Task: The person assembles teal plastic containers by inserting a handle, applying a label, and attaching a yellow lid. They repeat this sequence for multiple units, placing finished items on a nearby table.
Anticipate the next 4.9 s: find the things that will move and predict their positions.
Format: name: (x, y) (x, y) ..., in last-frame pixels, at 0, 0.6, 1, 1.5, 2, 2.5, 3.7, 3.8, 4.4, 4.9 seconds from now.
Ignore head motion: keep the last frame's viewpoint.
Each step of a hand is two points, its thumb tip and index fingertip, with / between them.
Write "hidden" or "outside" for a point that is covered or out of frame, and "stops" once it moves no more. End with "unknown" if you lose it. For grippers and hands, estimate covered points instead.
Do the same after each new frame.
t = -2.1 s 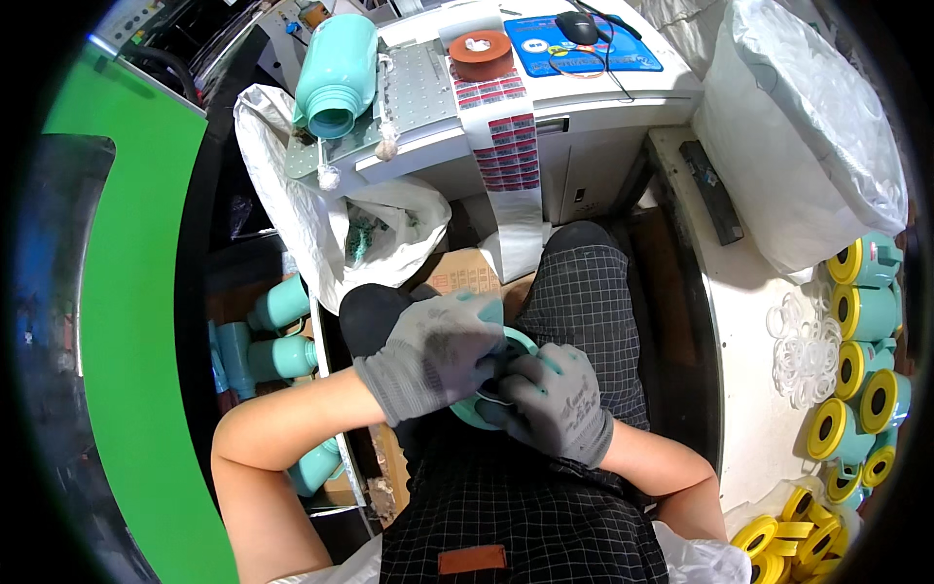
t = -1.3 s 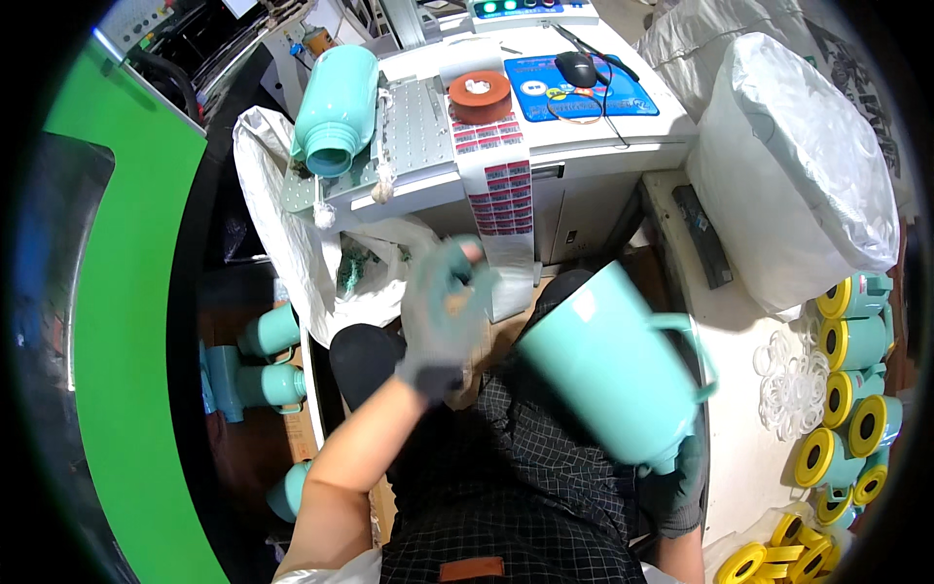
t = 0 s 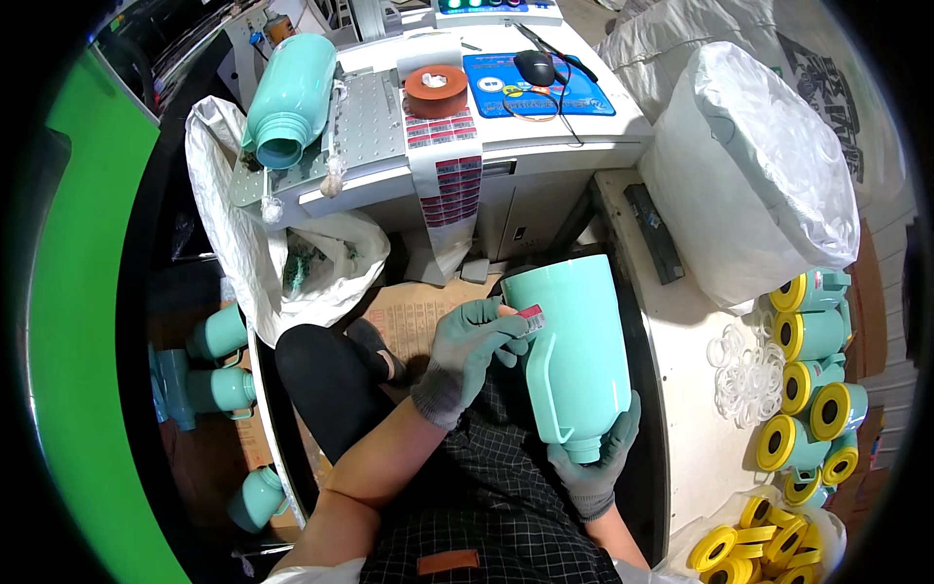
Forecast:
teal plastic jug: (572, 355) (591, 308) (502, 127) (286, 88) (291, 99) stops
teal plastic jug: (292, 98) (292, 98) (211, 223) (342, 433) (404, 447) (427, 414) (461, 389) (463, 388) (446, 416) (624, 430)
yellow round lid: hidden hidden hidden hidden hidden hidden (598, 357) (581, 363) (558, 398) (663, 375)
red barcode label: (530, 320) (580, 256) (433, 76) (440, 228) (451, 361) (459, 444) (473, 345) (476, 343) (487, 351) (606, 379)
left hand: (511, 321)/(523, 325) (317, 197)/(291, 150) (237, 290)/(204, 266) (374, 416)/(353, 371) (348, 454)/(346, 387) (371, 368)/(354, 315) (370, 375)/(380, 360) (379, 376)/(388, 362) (352, 376)/(371, 376) (384, 393)/(384, 359)
right hand: (551, 445)/(624, 409) (598, 420)/(673, 365) (529, 242)/(590, 162) (293, 155)/(268, 116) (392, 311)/(392, 252) (748, 486)/(756, 485) (582, 383)/(603, 342) (565, 393)/(590, 346) (560, 446)/(572, 382) (654, 395)/(639, 360)

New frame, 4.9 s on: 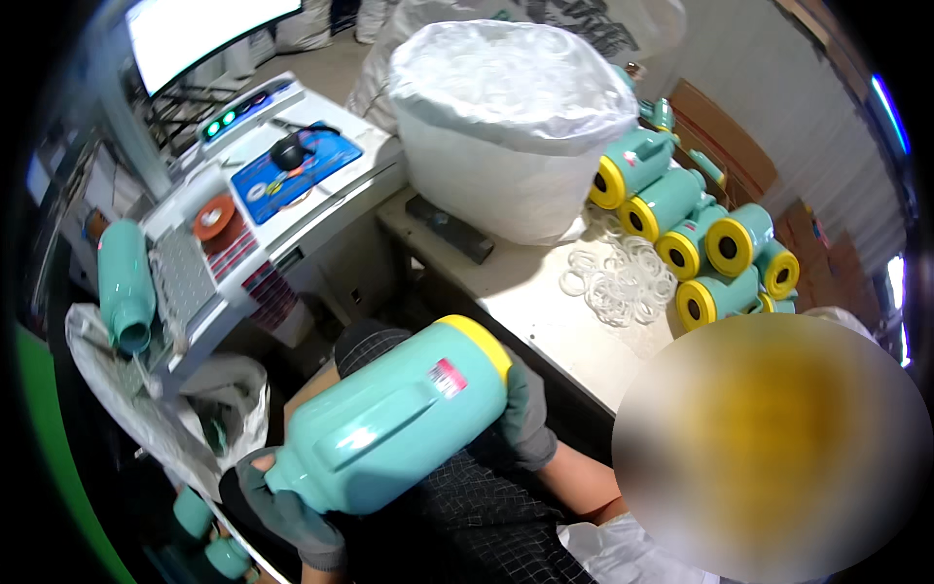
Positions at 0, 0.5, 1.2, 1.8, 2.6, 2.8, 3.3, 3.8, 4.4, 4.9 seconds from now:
teal plastic jug: (387, 420) (712, 121) hidden hidden hidden hidden hidden (635, 106) stops
teal plastic jug: (205, 565) (205, 565) (205, 565) (209, 574) (305, 523) (324, 517) (203, 532) (326, 486) (324, 494) (287, 519)
yellow round lid: (479, 347) (678, 151) hidden hidden hidden hidden hidden (613, 149) stops
left hand: (281, 482)/(272, 458) (388, 445)/(356, 405) (253, 548)/(256, 565) (226, 572)/(235, 567) (321, 520)/(306, 544) (337, 524)/(352, 512) (271, 565)/(259, 559) (403, 498)/(334, 455) (410, 480)/(362, 428) (386, 537)/(337, 491)
right hand: (508, 363)/(483, 342) (671, 151)/(678, 141) (483, 310)/(487, 286) (335, 422)/(325, 407) (379, 431)/(370, 424) (384, 442)/(377, 438) (270, 451)/(253, 407) (419, 488)/(412, 465) (446, 479)/(442, 465) (269, 438)/(252, 376)

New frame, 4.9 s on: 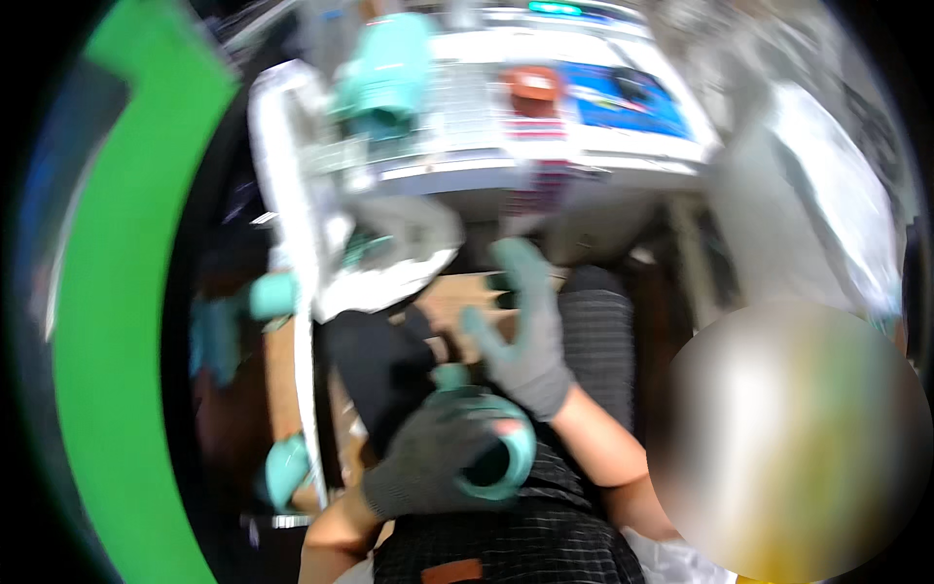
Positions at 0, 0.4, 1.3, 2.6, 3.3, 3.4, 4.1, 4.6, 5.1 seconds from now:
teal plastic jug: (482, 435) (520, 408) (532, 409) (529, 420) (655, 358) (655, 347) (636, 359) (630, 364) (626, 367)
red barcode label: hidden hidden hidden hidden hidden hidden hidden (525, 245) (592, 331)
white sealing ring: hidden (757, 371) (542, 398) (515, 432) hidden hidden hidden hidden hidden
left hand: (509, 483)/(513, 419) (514, 427)/(529, 357) (533, 435)/(527, 413) (515, 394)/(523, 378) (529, 249)/(506, 225) (507, 213)/(487, 205) (503, 217)/(492, 180) (517, 250)/(511, 241) (579, 323)/(576, 323)
right hand: (467, 321)/(501, 255) (740, 381)/(745, 377) (581, 384)/(593, 346) (509, 449)/(532, 432) (701, 442)/(695, 403) (663, 437)/(715, 394) (619, 448)/(685, 401) (602, 453)/(676, 417) (594, 452)/(663, 427)

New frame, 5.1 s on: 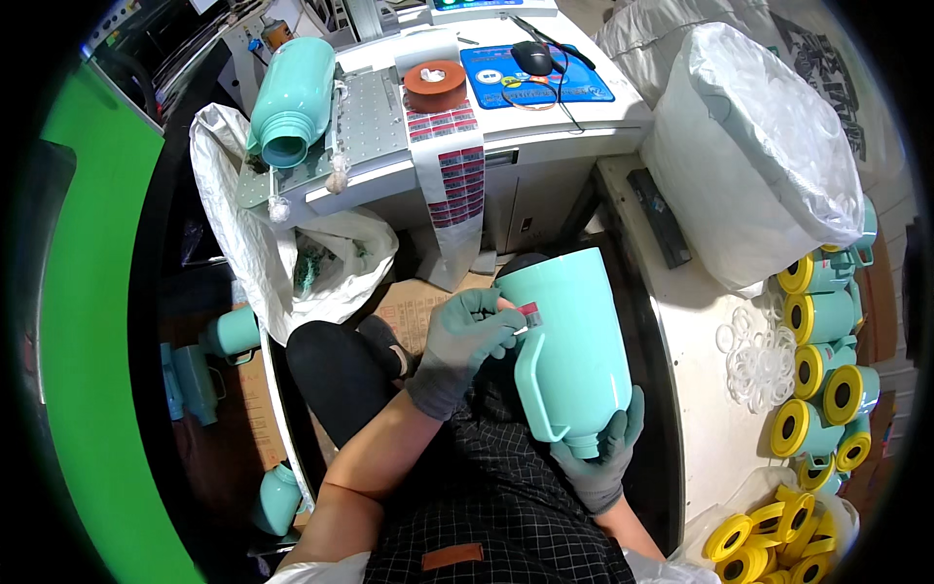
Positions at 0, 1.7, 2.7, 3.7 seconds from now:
teal plastic jug: (293, 99) (378, 422) (406, 396) (458, 385)
teal plastic jug: (566, 350) (280, 104) stops
yellow round lid: hidden (727, 552) (778, 464) (550, 382)
red barcode label: (527, 317) hidden (465, 436) (490, 376)
left hand: (512, 310)/(510, 310) (363, 418)/(340, 357) (341, 372)/(333, 343) (347, 385)/(361, 369)
right hand: (557, 439)/(620, 408) (291, 218)/(278, 158) (762, 471)/(786, 466) (553, 420)/(565, 359)

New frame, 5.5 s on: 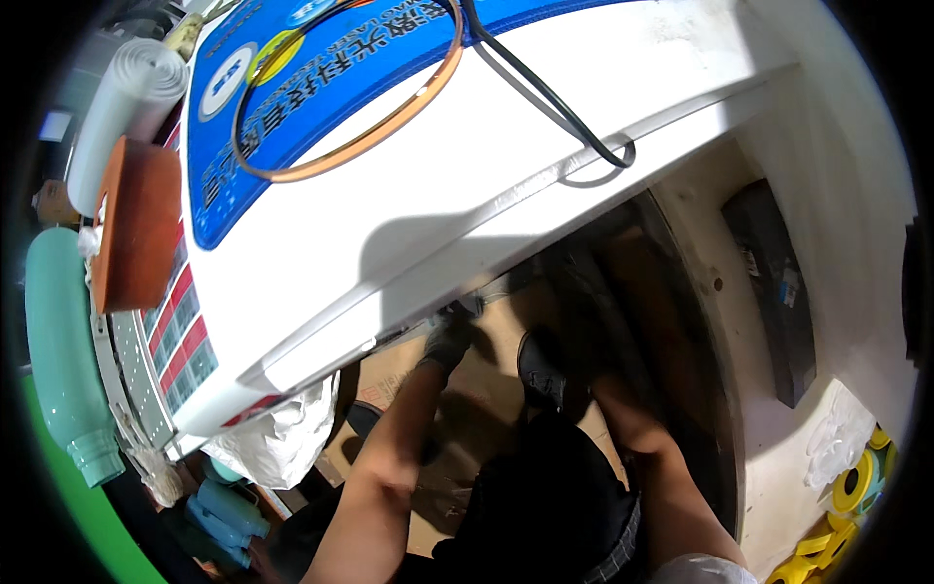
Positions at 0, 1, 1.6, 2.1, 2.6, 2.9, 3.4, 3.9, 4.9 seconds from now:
teal plastic jug: outside outside outside (363, 576) outside outside outside outside outside
left hand: (469, 324)/(458, 309) (503, 337)/(474, 307) (339, 570)/(310, 563) (354, 535)/(351, 529) outside outside outside outside outside
right hand: (566, 325)/(570, 302) (595, 357)/(608, 345) (635, 552)/(648, 523) outside outside outside outside outside (795, 443)/(799, 436)

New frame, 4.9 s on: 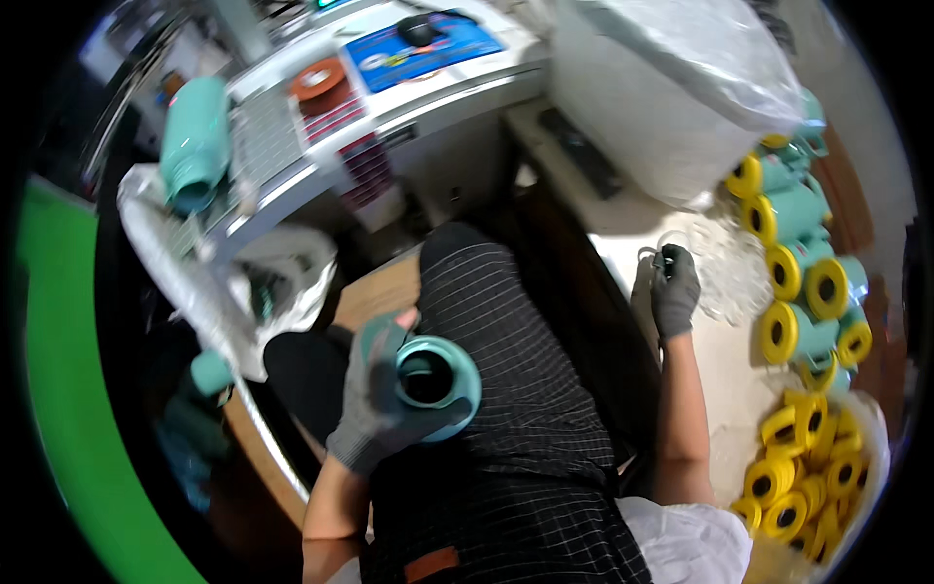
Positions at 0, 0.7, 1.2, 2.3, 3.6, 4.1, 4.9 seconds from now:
teal plastic jug: (194, 143) (194, 143) (194, 143) (194, 143) (194, 143) (194, 143) (318, 419)
teal plastic jug: (430, 384) (392, 401) (382, 407) (549, 276) (504, 311) (504, 294) (64, 252)
red barcode label: hidden hidden hidden hidden (457, 291) (495, 249) hidden
white sealing ring: (671, 245) (416, 406) hidden hidden hidden hidden hidden
left hand: (458, 410)/(413, 320) (436, 430)/(409, 403) (387, 370)/(382, 355) (349, 233)/(330, 225) (440, 291)/(444, 293) (367, 291)/(335, 286) (359, 430)/(292, 370)
right hand: (660, 255)/(663, 253) (440, 454)/(428, 412) (421, 425)/(414, 401) (645, 328)/(611, 309) (538, 405)/(594, 337) (561, 385)/(609, 311) (233, 205)/(193, 161)

